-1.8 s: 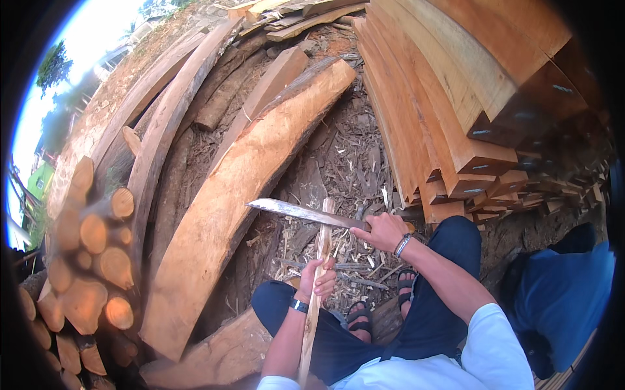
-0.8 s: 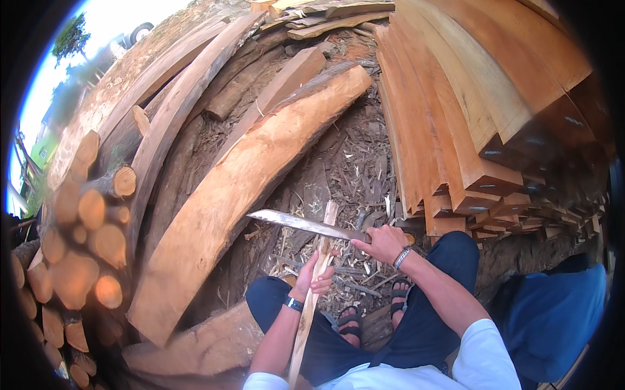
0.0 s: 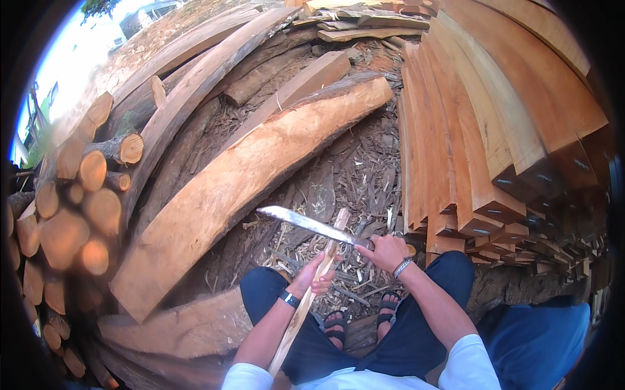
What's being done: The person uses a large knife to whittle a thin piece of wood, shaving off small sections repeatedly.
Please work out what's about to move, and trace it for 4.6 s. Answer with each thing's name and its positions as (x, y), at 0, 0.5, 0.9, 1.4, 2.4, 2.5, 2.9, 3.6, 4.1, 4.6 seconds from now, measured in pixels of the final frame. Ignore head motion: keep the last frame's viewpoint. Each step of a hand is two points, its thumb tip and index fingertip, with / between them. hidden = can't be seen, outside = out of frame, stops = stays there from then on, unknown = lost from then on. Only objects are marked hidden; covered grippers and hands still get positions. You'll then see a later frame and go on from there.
large machete knife: (333, 233) (342, 211) (334, 234) (336, 224) (346, 177) (351, 180) (346, 198) (359, 188) (348, 201) (350, 199)
thin pale pointed wooden stick: (303, 308) (304, 308) (304, 307) (305, 306) (259, 220) (268, 226) (273, 236) (274, 241) (280, 242) (282, 239)
left hand: (323, 251)/(342, 258) (325, 251)/(344, 260) (326, 251)/(343, 260) (329, 251)/(345, 260) (302, 198)/(299, 193) (311, 196)/(305, 198) (320, 203)/(310, 216) (329, 212)/(317, 225) (333, 209)/(321, 222) (343, 206)/(329, 219)
right hand: (358, 246)/(377, 248) (365, 240)/(381, 246) (361, 250)/(379, 251) (361, 242)/(379, 246) (375, 224)/(386, 236) (376, 224)/(389, 235) (373, 227)/(393, 234) (381, 219)/(397, 230) (371, 228)/(390, 234) (371, 226)/(390, 234)

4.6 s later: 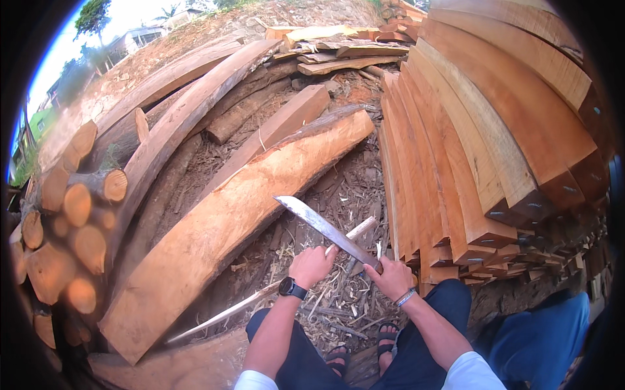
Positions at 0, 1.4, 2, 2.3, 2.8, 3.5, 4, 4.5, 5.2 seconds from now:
large machete knife: (342, 241) (337, 235) (338, 249) (357, 236) (347, 242) (338, 253) (350, 238) (358, 225) (384, 213)
thin pale pointed wooden stick: (277, 285) (269, 285) (264, 285) (257, 286) (261, 282) (254, 282) (256, 283) (257, 283) (273, 281)
left hand: (336, 249)/(322, 262) (310, 244)/(301, 264) (320, 253)/(307, 259) (320, 255)/(304, 259) (324, 256)/(311, 258) (322, 258)/(306, 261) (321, 258)/(306, 261) (312, 254)/(296, 258) (320, 273)/(310, 270)
right hand: (365, 266)/(384, 271) (368, 266)/(379, 274) (362, 271)/(380, 274) (371, 262)/(385, 270) (367, 264)/(382, 271) (363, 269)/(378, 275) (368, 263)/(381, 271) (375, 256)/(383, 269) (375, 259)/(378, 263)

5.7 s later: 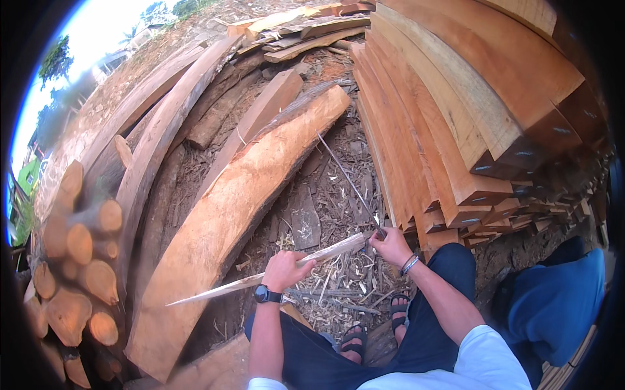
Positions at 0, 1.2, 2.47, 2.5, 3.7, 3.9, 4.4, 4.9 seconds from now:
large machete knife: (358, 195) (356, 195) (349, 208) (349, 208) (338, 213) (326, 219) (316, 232) (327, 228)
thin pale pointed wooden stick: (270, 275) (266, 276) (263, 242) (263, 242) (279, 241) (306, 237) (322, 233) (324, 231)
left hand: (314, 262)/(305, 259) (312, 261)/(303, 258) (320, 257)/(325, 253) (320, 258)/(325, 254) (342, 269)/(339, 269) (358, 276)/(355, 275) (368, 285)/(367, 282) (373, 285)/(372, 282)
right hand: (370, 240)/(375, 241) (369, 241)/(376, 244) (365, 253)/(377, 251) (365, 253)/(377, 251) (354, 266)/(368, 257) (348, 280)/(363, 263) (345, 293)/(357, 266) (345, 289)/(360, 267)

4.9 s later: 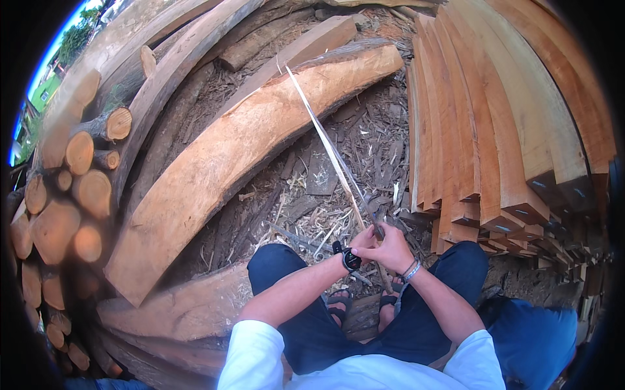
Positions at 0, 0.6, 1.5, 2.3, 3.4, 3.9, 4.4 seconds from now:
large machete knife: (353, 181) (345, 187) (344, 190) (366, 178) (362, 178) (362, 179) (371, 172)
thin pale pointed wooden stick: (344, 183) (335, 189) (339, 187) (337, 188) (336, 188) (336, 188) (316, 181)
left hand: (378, 255)/(376, 252) (375, 249)/(374, 244) (374, 251)/(373, 247) (370, 246)/(368, 243) (371, 246)/(370, 242) (372, 245)/(370, 240) (359, 230)/(356, 231)
right hand: (355, 252)/(374, 232) (356, 262)/(372, 243) (352, 262)/(371, 235) (361, 248)/(378, 226) (361, 247)/(379, 229) (361, 246)/(379, 230) (367, 237)/(383, 231)

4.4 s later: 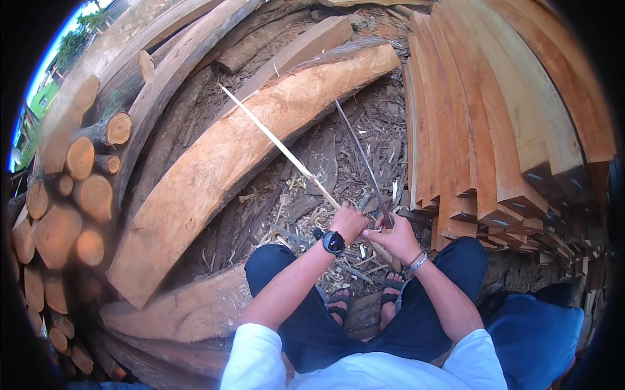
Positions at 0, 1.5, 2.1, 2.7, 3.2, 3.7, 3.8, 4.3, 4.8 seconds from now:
large machete knife: (368, 170) (357, 158) (344, 185) (355, 176) (362, 171) (356, 179) (354, 178) (366, 170) (351, 189)
thin pale pointed wooden stick: (314, 180) (255, 226) (256, 232) (253, 232) (250, 230) stops
left hand: (358, 228)/(355, 229) (316, 189)/(298, 188) (321, 193)/(305, 189) (325, 197)/(310, 193) (324, 196)/(310, 192) (321, 197)/(307, 193) stops
right hand: (365, 235)/(381, 228) (384, 209)/(388, 217) (372, 218)/(389, 225) (377, 212)/(391, 222) (380, 207)/(395, 217) (379, 210)/(393, 218) (380, 208)/(394, 217) (382, 207)/(395, 217) (376, 213)/(392, 220)

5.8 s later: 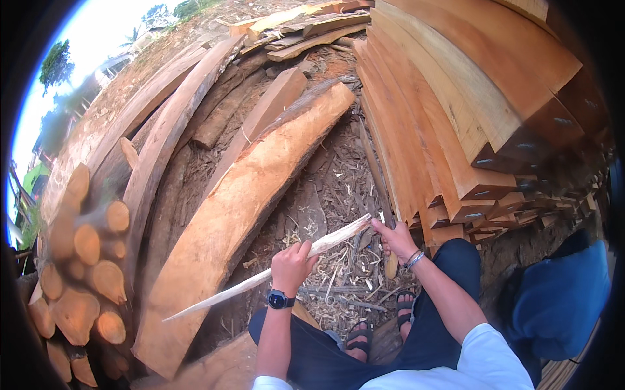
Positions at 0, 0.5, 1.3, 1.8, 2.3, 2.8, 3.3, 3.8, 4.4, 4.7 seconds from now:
large machete knife: (381, 191) (368, 201) (379, 207) (371, 208) (349, 205) (326, 244) (329, 236) (330, 238) (333, 230) (335, 230)
thin pale pointed wooden stick: (272, 271) (275, 288) (282, 287) (281, 292) (267, 303) (264, 306) stops
left hand: (316, 256)/(307, 250) (313, 267)/(309, 261) (320, 266)/(317, 263) (316, 264)/(311, 261) (303, 261)/(288, 259) (305, 260)/(290, 263) (308, 259)/(293, 264) stops
right hand: (372, 222)/(377, 235) (366, 228)/(369, 242) (368, 233)/(373, 238) (364, 241)/(371, 246) (361, 241)/(373, 247) (351, 258)/(370, 256) (354, 252)/(372, 252) stops

